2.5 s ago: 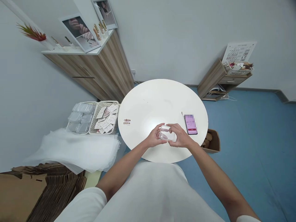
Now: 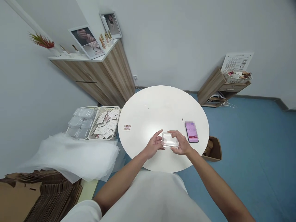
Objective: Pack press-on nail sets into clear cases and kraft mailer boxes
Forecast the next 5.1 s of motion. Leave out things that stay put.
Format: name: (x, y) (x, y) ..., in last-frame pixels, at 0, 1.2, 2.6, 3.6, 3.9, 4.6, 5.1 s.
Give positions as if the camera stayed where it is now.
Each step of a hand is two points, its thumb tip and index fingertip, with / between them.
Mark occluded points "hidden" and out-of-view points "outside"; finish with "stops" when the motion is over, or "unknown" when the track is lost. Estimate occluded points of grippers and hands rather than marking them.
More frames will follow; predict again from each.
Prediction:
clear plastic case: (170, 140) (165, 144) (165, 141) (164, 137) stops
press-on nail card: (127, 128) (127, 128) (127, 128) (126, 128) (127, 127) (129, 129) (149, 141)
left hand: (165, 144)/(164, 131) (161, 148)/(159, 142) (160, 151)/(158, 143) (126, 133)/(126, 123) (125, 133)/(128, 125) (129, 135)/(131, 126) (146, 147)/(150, 136)
right hand: (171, 149)/(171, 138) (170, 151)/(170, 143) (171, 149)/(171, 143) (132, 134)/(132, 126) (132, 132)/(132, 125) (134, 136)/(136, 126) (154, 148)/(155, 136)

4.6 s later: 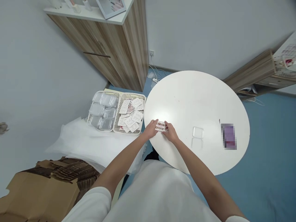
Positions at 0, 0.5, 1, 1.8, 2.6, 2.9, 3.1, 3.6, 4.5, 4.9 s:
clear plastic case: (197, 139) (197, 139) (197, 139) (197, 139) (198, 140) (200, 142) (201, 143) (209, 144) (211, 147) (208, 145)
press-on nail card: (160, 126) (189, 147) (201, 147) (199, 145) (199, 144) (201, 146) (202, 146) (211, 148) (214, 148) (211, 147)
left hand: (157, 131)/(159, 120) (181, 150)/(186, 138) (193, 151)/(196, 140) (191, 148)/(193, 138) (190, 147)/(189, 138) (194, 146)/(194, 141) (194, 143)/(191, 139) (203, 147)/(197, 140) (200, 140)/(199, 139) (203, 147)/(196, 138)
right hand: (163, 133)/(164, 122) (190, 151)/(192, 139) (201, 152)/(201, 141) (200, 150)/(199, 139) (204, 149)/(203, 139) (204, 149)/(201, 140) (206, 149)/(203, 140) (218, 140)/(209, 135) (220, 144)/(215, 140) (218, 148)/(212, 142)

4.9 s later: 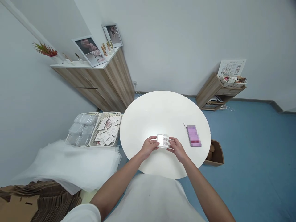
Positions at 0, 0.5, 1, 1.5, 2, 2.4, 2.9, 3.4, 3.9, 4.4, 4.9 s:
clear plastic case: (163, 141) (167, 142) (168, 144) (171, 143) (167, 149) (152, 145) (129, 138) (131, 137) (129, 134) stops
press-on nail card: (163, 141) (167, 142) (167, 144) (170, 144) (166, 148) (152, 145) (130, 138) (131, 138) (129, 135) stops
left hand: (159, 143)/(157, 139) (161, 146)/(162, 149) (162, 148)/(162, 153) (166, 151)/(161, 137) (167, 158)/(164, 142) (151, 153)/(147, 138) (129, 145)/(128, 136) (128, 146)/(128, 138) (127, 142)/(126, 135) (125, 145)/(123, 138) (113, 168)/(112, 161)
right hand: (171, 141)/(169, 139) (173, 147)/(174, 146) (173, 148)/(175, 147) (176, 148)/(177, 145) (172, 156)/(172, 142) (158, 153)/(156, 139) (133, 144)/(135, 133) (134, 143)/(137, 134) (133, 140)/(136, 133) (135, 144)/(138, 137) (128, 155)/(127, 150)

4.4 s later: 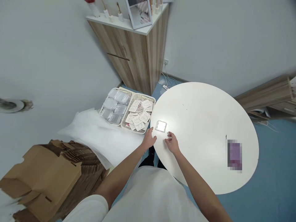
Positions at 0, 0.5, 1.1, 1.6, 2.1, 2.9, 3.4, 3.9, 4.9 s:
white foam wrapping sheet: hidden hidden hidden hidden (107, 140) (111, 144) (148, 140) (193, 148) (197, 145)
left hand: (156, 136)/(154, 127) (143, 157)/(142, 149) (122, 152)/(116, 145) (122, 157)/(118, 148) (119, 150)/(120, 146) (115, 148)/(119, 146) (140, 143)/(137, 137) (180, 147)/(173, 136) (189, 159)/(192, 153)
right hand: (167, 139)/(169, 131) (160, 150)/(158, 143) (129, 150)/(125, 142) (129, 145)/(127, 137) (125, 146)/(122, 143) (120, 141)/(122, 142) (163, 141)/(162, 139) (212, 162)/(214, 163) (204, 168)/(203, 159)

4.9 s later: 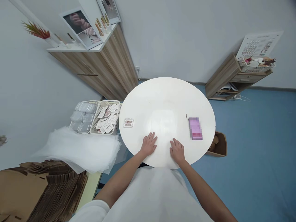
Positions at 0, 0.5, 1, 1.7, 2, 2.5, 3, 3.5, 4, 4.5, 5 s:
clear plastic case: (129, 123) (129, 123) (129, 123) (127, 123) (141, 127) (165, 141) (163, 142) (161, 148) stops
press-on nail card: (129, 123) (129, 123) (129, 123) (127, 123) (141, 127) (165, 141) (164, 143) (161, 148) stops
left hand: (156, 145)/(158, 138) (154, 146)/(156, 138) (126, 132)/(123, 124) (124, 128)/(124, 123) (137, 134)/(138, 127) (158, 147)/(158, 139) (156, 148)/(158, 140) (157, 156)/(157, 150) (154, 152)/(156, 153) (153, 144)/(154, 144) (156, 145)/(160, 142)
right hand: (172, 149)/(170, 142) (171, 148)/(171, 142) (143, 135)/(143, 129) (134, 132)/(134, 123) (151, 138)/(149, 128) (173, 150)/(169, 140) (171, 151)/(167, 141) (168, 151)/(168, 152) (167, 162)/(168, 153) (174, 147)/(174, 150) (173, 148)/(171, 145)

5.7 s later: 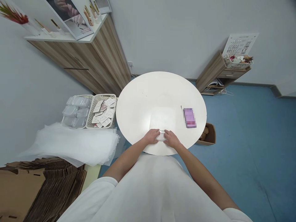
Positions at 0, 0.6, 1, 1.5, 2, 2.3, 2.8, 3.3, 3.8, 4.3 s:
left hand: (158, 142)/(161, 137) (159, 139)/(158, 140) (158, 136)/(158, 135) (155, 134)/(154, 134) (158, 139)/(160, 136) (158, 140)/(160, 137) (155, 136)/(155, 130) (154, 135)/(157, 129) (159, 142)/(163, 135) (151, 137)/(147, 130)
right hand: (165, 142)/(164, 138) (165, 140)/(165, 140) (166, 135)/(166, 138) (168, 135)/(167, 135) (167, 139)/(167, 135) (165, 140)/(166, 136) (162, 133)/(162, 129) (167, 132)/(171, 128) (169, 134)/(168, 133) (163, 136)/(163, 132)

